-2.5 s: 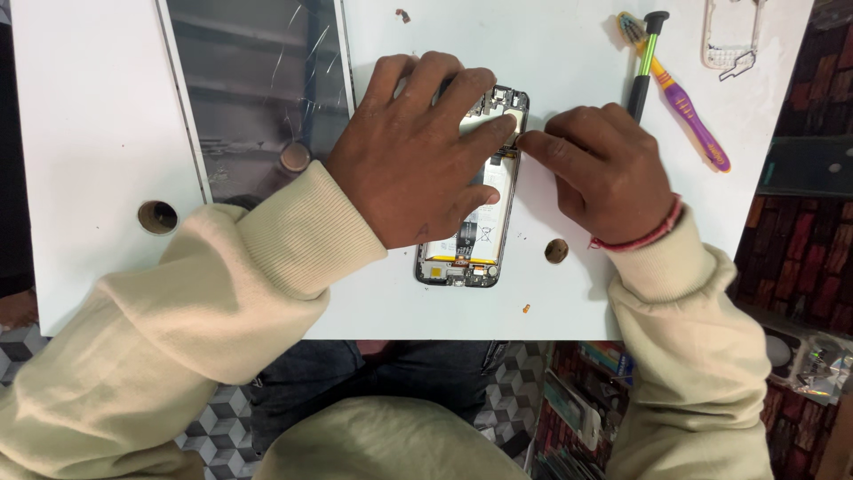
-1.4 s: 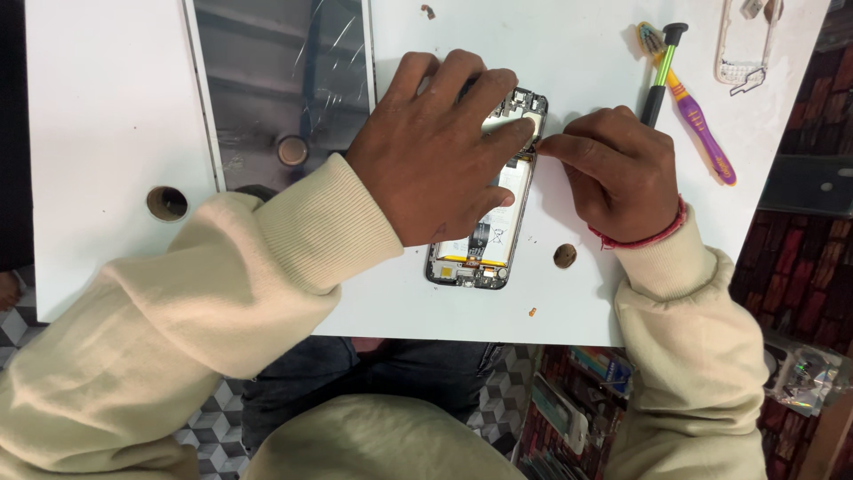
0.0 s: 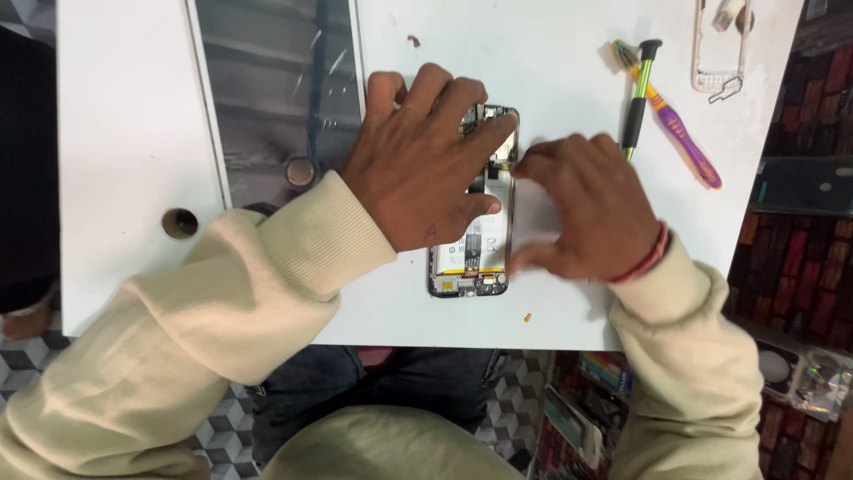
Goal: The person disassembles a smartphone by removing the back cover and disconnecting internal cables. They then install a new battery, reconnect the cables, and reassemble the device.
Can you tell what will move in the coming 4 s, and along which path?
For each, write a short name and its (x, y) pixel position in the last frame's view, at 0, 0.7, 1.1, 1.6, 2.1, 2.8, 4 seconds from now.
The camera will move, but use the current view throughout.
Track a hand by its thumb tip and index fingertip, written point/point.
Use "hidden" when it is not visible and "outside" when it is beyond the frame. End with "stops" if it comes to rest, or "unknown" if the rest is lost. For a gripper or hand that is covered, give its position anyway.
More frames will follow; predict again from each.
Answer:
opened smartphone with exposed battery: (473, 201) (465, 199) (467, 182) (467, 177) (461, 182) (459, 194) (543, 138)
left hand: (488, 215)/(504, 122) (492, 196)/(505, 95) (473, 132)/(487, 57) (456, 119)/(491, 64) (462, 102)/(500, 54) (462, 119)/(477, 77) (502, 131)/(506, 102)
right hand: (499, 272)/(522, 168) (485, 295)/(507, 205) (485, 281)/(522, 202) (487, 284)/(514, 203) (489, 284)/(504, 214) (492, 283)/(510, 215) (598, 147)/(603, 117)

